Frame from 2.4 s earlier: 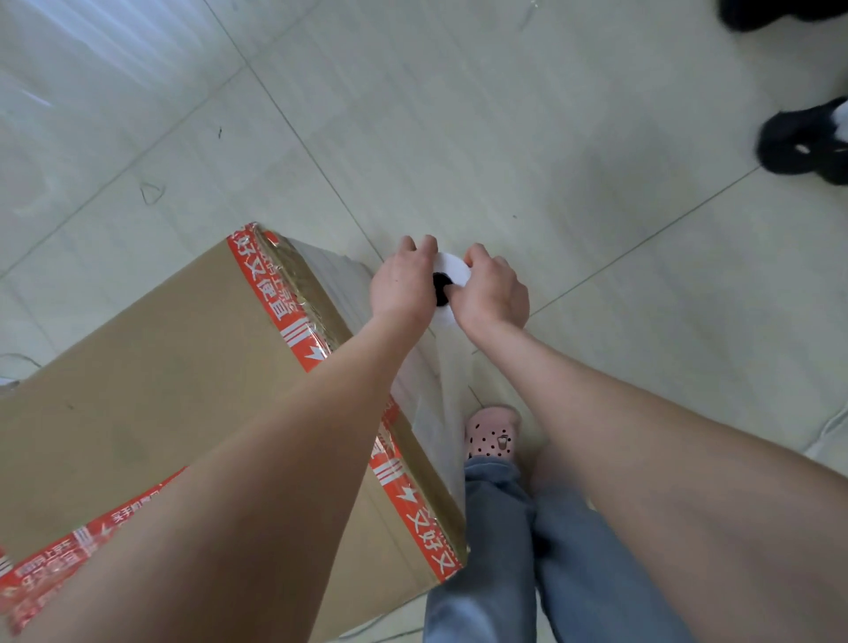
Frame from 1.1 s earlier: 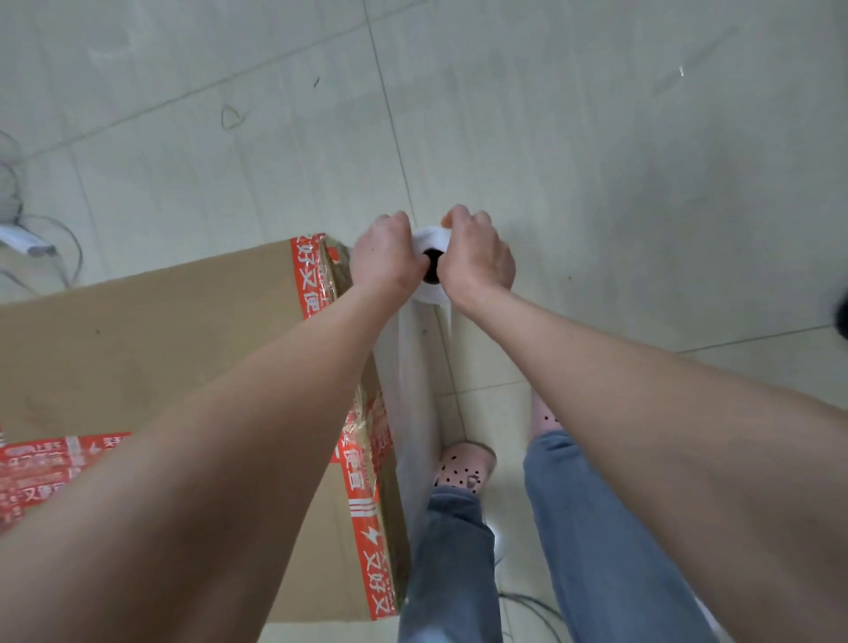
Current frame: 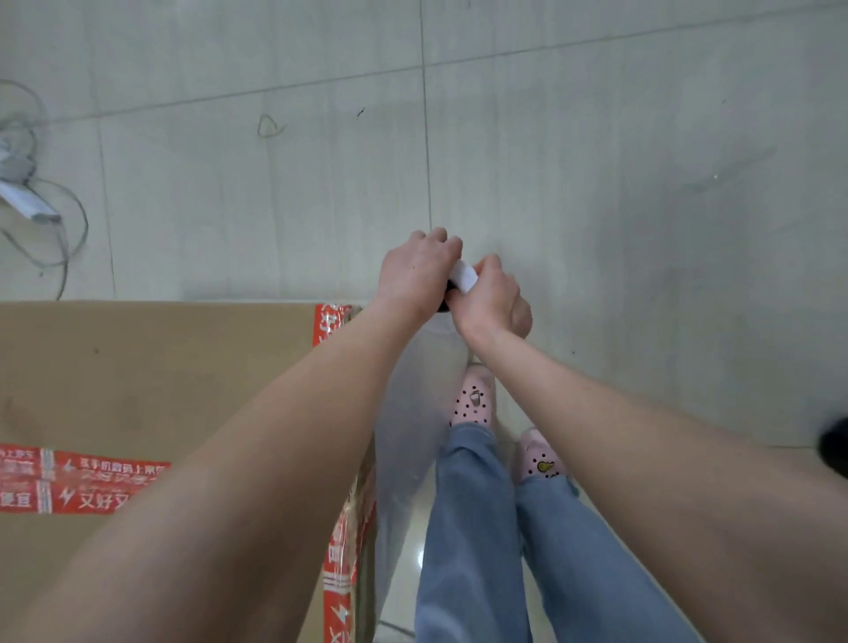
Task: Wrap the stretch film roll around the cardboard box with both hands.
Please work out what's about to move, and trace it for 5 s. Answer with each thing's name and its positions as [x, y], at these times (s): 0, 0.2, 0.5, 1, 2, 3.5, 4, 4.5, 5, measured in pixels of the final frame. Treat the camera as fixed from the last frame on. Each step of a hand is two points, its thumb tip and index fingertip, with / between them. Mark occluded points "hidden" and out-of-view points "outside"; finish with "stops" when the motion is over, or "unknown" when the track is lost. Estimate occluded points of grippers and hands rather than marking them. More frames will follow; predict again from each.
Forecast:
stretch film roll: [449, 292] [435, 281] [430, 254] [414, 224] [314, 208] [260, 194] [215, 194] [198, 177] [166, 178]
left hand: [441, 270]/[447, 253] [426, 259]/[422, 244] [414, 233]/[402, 217] [399, 208]/[384, 197] [293, 198]/[288, 188] [233, 190]/[224, 185] [201, 202]/[186, 214] [178, 177]/[173, 181] [151, 185]/[139, 191]
right hand: [460, 285]/[473, 275] [457, 265]/[453, 241] [457, 246]/[460, 220] [431, 215]/[451, 194] [317, 180]/[305, 167] [253, 166]/[240, 160] [207, 171]/[208, 158] [181, 151]/[173, 160] [158, 151]/[152, 150]

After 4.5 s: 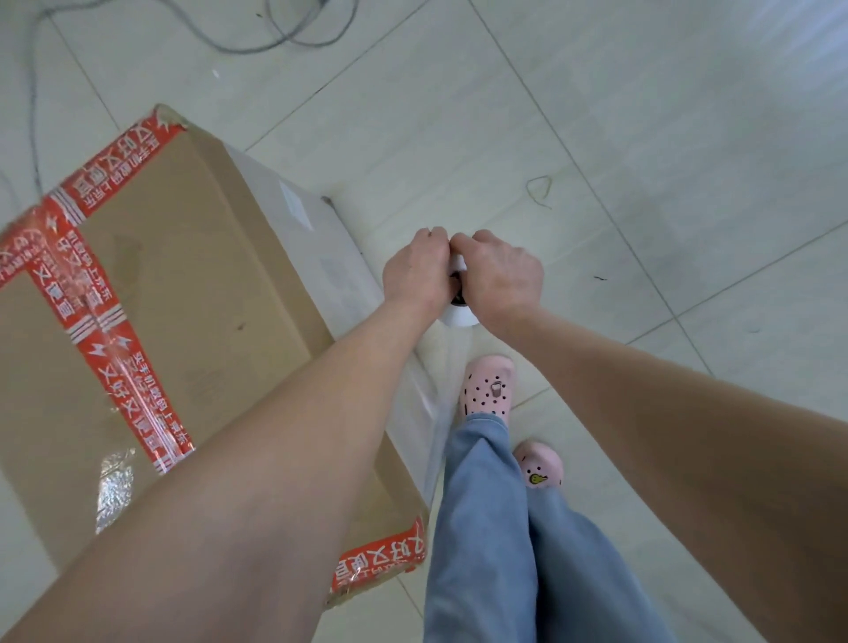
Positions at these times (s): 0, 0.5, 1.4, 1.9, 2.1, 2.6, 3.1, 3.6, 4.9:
stretch film roll: [457, 288] [438, 256] [394, 219] [382, 198] [379, 201] [359, 176] [324, 152] [325, 113] [254, 91]
left hand: [445, 265]/[438, 252] [423, 243]/[409, 234] [376, 210]/[359, 206] [362, 187]/[355, 173] [354, 188]/[349, 171] [343, 157]/[337, 145] [302, 148]/[290, 142] [303, 109]/[296, 97] [225, 77]/[224, 69]
right hand: [473, 270]/[459, 255] [461, 241]/[457, 221] [410, 202]/[410, 171] [392, 180]/[385, 152] [391, 179]/[399, 163] [361, 148]/[350, 134] [328, 134]/[340, 121] [334, 99]/[346, 82] [253, 68]/[247, 53]

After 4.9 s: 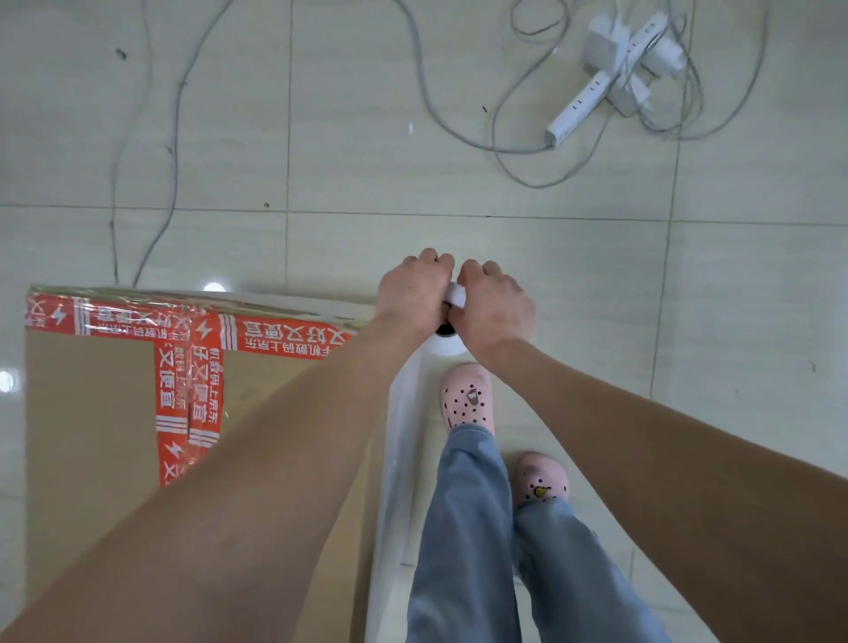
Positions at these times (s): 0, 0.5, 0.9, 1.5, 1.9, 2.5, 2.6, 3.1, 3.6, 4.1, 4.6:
stretch film roll: [449, 318] [394, 270] [379, 237] [333, 236] [338, 220] [292, 220] [288, 223] [278, 207] [237, 196] [235, 191] [191, 202]
left hand: [434, 288]/[436, 273] [377, 265]/[357, 255] [361, 233]/[345, 220] [314, 223]/[308, 215] [323, 207]/[310, 202] [277, 220]/[262, 234] [274, 225]/[258, 238] [252, 203]/[245, 191] [224, 205]/[212, 221] [215, 197]/[205, 196] [173, 206]/[170, 210]
right hand: [463, 305]/[467, 282] [410, 258]/[424, 243] [391, 227]/[402, 199] [330, 211]/[324, 199] [343, 205]/[347, 186] [301, 203]/[303, 181] [293, 200]/[286, 183] [277, 191]/[272, 175] [246, 170]/[234, 157] [227, 166]/[217, 155] [173, 179]/[158, 178]

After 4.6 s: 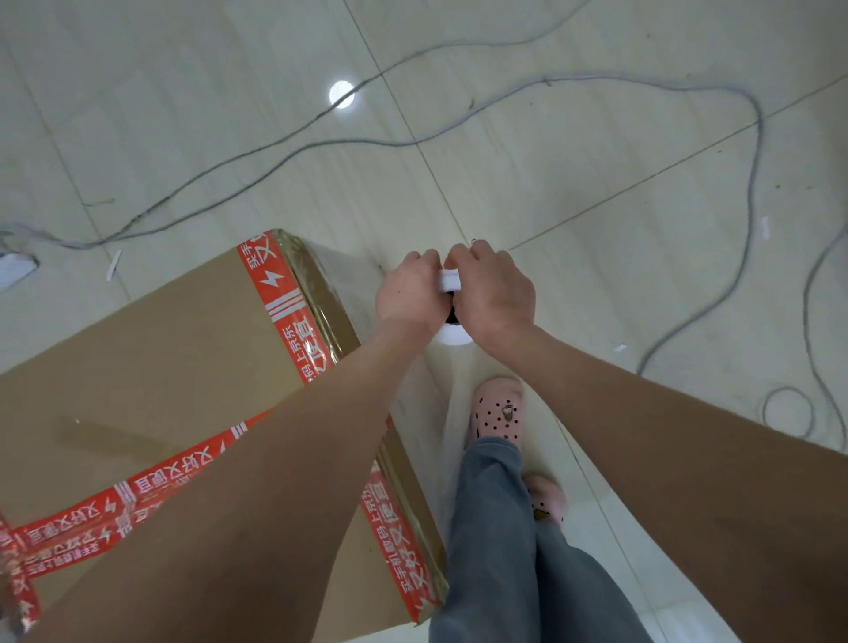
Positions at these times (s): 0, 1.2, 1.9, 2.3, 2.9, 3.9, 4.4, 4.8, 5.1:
stretch film roll: [452, 306] [423, 216] [333, 205] [330, 194] [288, 166] [216, 194] [209, 196] [180, 185] [164, 204]
left hand: [437, 285]/[431, 278] [407, 201]/[402, 189] [315, 198]/[297, 190] [311, 186]/[301, 179] [264, 161]/[254, 154] [206, 199]/[193, 217] [193, 197]/[186, 195] [173, 194]/[163, 204] [162, 209]/[158, 229]
right hand: [465, 286]/[456, 260] [429, 192]/[418, 177] [338, 192]/[348, 181] [331, 167]/[314, 163] [287, 141]/[275, 134] [215, 172]/[208, 149] [187, 172]/[183, 167] [168, 162]/[166, 155] [152, 187]/[151, 173]

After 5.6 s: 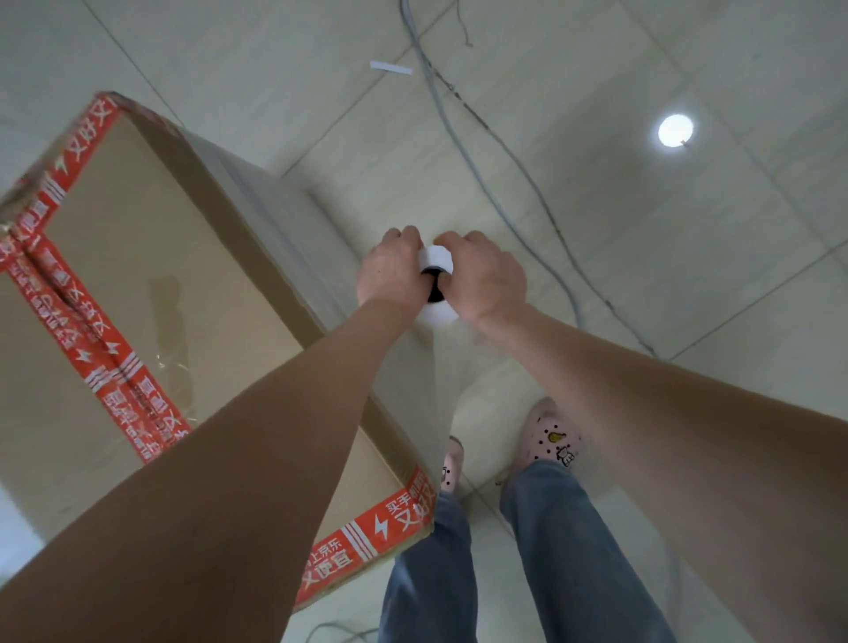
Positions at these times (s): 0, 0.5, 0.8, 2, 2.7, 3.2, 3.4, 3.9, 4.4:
stretch film roll: [436, 284] [402, 254] [413, 246] [360, 181] [326, 148] [280, 129] [279, 116] [265, 92] [240, 87]
left hand: [422, 266]/[412, 250] [394, 247]/[367, 240] [394, 244]/[378, 232] [343, 176]/[328, 171] [310, 146]/[301, 151] [258, 122]/[255, 115] [258, 116]/[247, 112] [245, 95]/[235, 99] [207, 73]/[205, 57]
right hand: [449, 264]/[443, 239] [428, 242]/[429, 219] [437, 234]/[434, 214] [364, 171]/[382, 146] [319, 120]/[307, 109] [276, 96]/[270, 99] [271, 93]/[284, 76] [265, 62]/[247, 48] [240, 71]/[245, 74]

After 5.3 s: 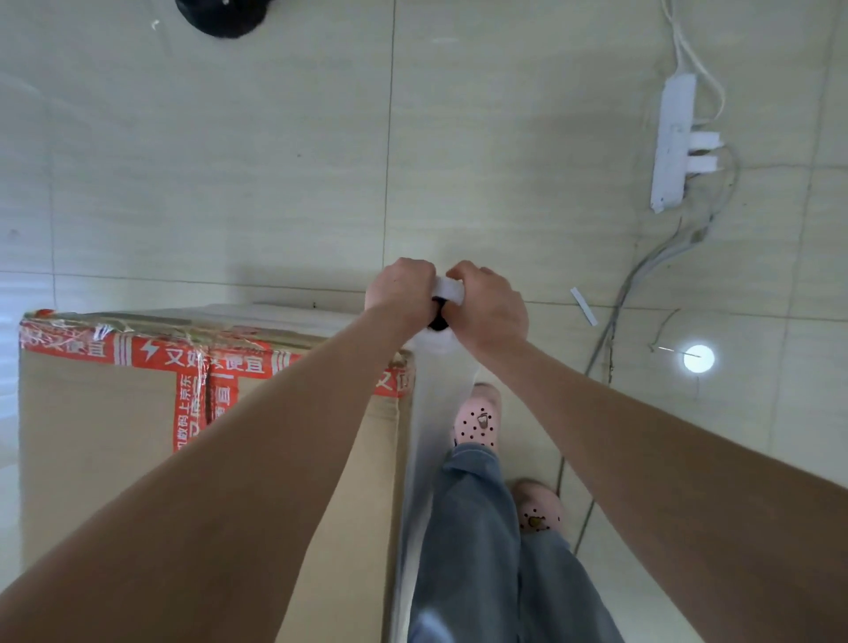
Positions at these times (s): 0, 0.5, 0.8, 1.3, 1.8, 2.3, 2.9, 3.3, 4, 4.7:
stretch film roll: [439, 313] [405, 294] [394, 270] [374, 267] [328, 258] [301, 246] [265, 237] [246, 224] [236, 215] [205, 230]
left hand: [422, 293]/[421, 292] [392, 283]/[376, 278] [370, 254]/[368, 241] [358, 259]/[347, 258] [308, 258]/[289, 254] [285, 251]/[267, 249] [243, 234]/[236, 227] [235, 227]/[220, 241] [215, 214]/[204, 212] [183, 233]/[177, 226]
right hand: [456, 298]/[451, 276] [415, 288]/[426, 260] [401, 261]/[421, 238] [381, 252]/[379, 229] [336, 245]/[345, 234] [299, 248]/[316, 216] [260, 222]/[260, 204] [242, 214]/[259, 190] [232, 201]/[228, 193] [192, 215]/[197, 218]

